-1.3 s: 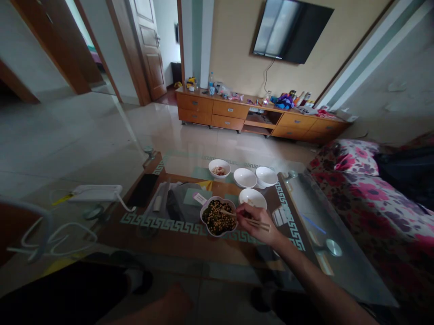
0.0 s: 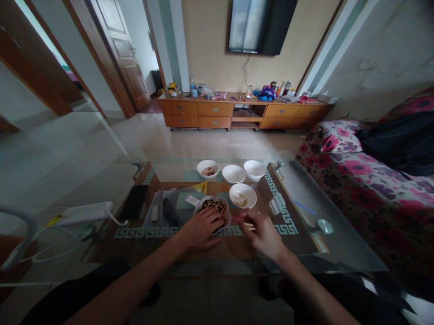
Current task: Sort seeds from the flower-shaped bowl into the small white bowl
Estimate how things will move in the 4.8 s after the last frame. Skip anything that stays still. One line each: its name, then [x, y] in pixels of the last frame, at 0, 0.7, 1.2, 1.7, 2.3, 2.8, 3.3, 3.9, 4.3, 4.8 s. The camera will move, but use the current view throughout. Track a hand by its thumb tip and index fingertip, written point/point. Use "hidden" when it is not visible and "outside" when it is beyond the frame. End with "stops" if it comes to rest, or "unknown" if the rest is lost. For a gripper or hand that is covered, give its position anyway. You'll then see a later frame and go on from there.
pair of wooden chopsticks: [248, 225] [232, 225] [261, 215] stops
left hand: [222, 240]/[226, 224] [208, 239]/[210, 233] [214, 239]/[211, 231] [205, 249]/[207, 237] [200, 242]/[200, 245] [198, 241]/[198, 244] [206, 281]/[206, 269] [205, 232]/[211, 232] [204, 218]/[205, 213] [199, 219]/[201, 208]
right hand: [237, 219]/[241, 225] [233, 226]/[231, 227] [248, 249]/[241, 242] [252, 277]/[243, 265] [292, 233]/[294, 230] [287, 231]/[287, 231] [224, 211]/[221, 211] [246, 202]/[239, 200] [231, 215]/[231, 217] [237, 210]/[235, 211]

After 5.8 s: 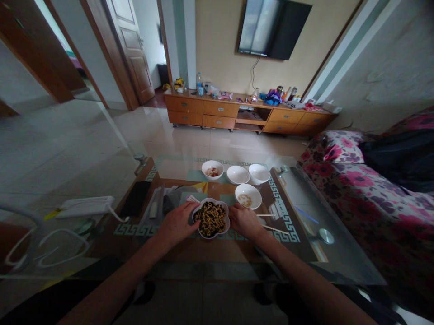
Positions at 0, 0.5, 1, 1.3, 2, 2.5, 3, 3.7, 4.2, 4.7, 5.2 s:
flower-shaped bowl of seeds: [211, 218] [200, 219] [198, 217] [198, 217] [212, 219] stops
pair of wooden chopsticks: [267, 222] [267, 222] [267, 222] [267, 222] [267, 222] [292, 221] [299, 215] stops
purple tweezers: [307, 216] [307, 216] [307, 216] [307, 216] [299, 210] [313, 191] [259, 199] [226, 210] [224, 210] [245, 196] [225, 209]
left hand: [197, 220]/[201, 206] [184, 216]/[192, 203] [182, 214]/[189, 202] [184, 228]/[183, 199] [218, 235]/[220, 211] [278, 224]/[277, 223] [281, 265]/[285, 258] [192, 229]/[187, 205] [191, 228]/[188, 207] stops
right hand: [230, 215]/[229, 215] [225, 216]/[221, 214] [221, 214]/[220, 215] [233, 184]/[232, 183] [303, 212]/[301, 213] [306, 195]/[299, 190] [256, 200]/[248, 195] [232, 219]/[227, 217] [231, 218]/[223, 216] [249, 200]/[241, 198] [231, 218]/[227, 217]

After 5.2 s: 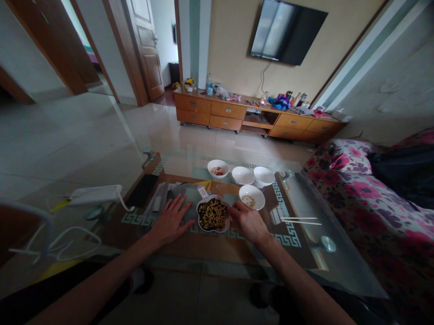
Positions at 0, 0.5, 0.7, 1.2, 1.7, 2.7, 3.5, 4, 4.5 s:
purple tweezers: [229, 207] [225, 206] [226, 206] [259, 191] [259, 193] [240, 211] [236, 210] [232, 210] [232, 215]
left hand: [193, 221]/[192, 202] [194, 221]/[192, 203] [194, 221]/[192, 203] [193, 220]/[191, 202] [196, 219]/[199, 203] stops
right hand: [234, 216]/[229, 215] [234, 217]/[228, 215] [235, 214]/[229, 210] [263, 194]/[261, 193] [262, 196]/[256, 196] [239, 213]/[237, 214] [234, 210]/[231, 212] [232, 210]/[229, 211] [237, 217]/[234, 217]

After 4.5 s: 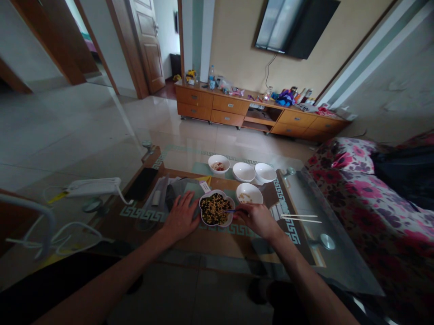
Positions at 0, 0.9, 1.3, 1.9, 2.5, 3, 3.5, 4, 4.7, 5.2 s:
purple tweezers: [232, 211] [230, 212] [229, 212] [230, 212] [256, 193] [259, 191] [230, 210] stops
right hand: [237, 213]/[233, 213] [234, 214]/[229, 213] [235, 214]/[230, 214] [235, 215]/[230, 215] [260, 196]/[256, 195] [264, 195]/[259, 193] [234, 212]/[230, 211] stops

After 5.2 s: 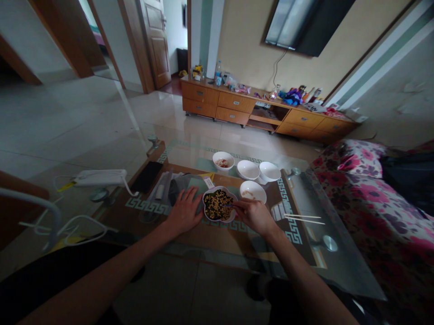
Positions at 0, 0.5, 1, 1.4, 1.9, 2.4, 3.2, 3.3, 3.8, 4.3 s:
purple tweezers: [233, 205] [232, 206] [232, 205] [232, 205] [231, 204] [250, 194] [237, 202] stops
right hand: [236, 208]/[231, 207] [235, 208]/[231, 207] [236, 208]/[231, 207] [237, 207]/[232, 206] [235, 208]/[231, 207] [252, 197]/[247, 196] [241, 204]/[236, 204] stops

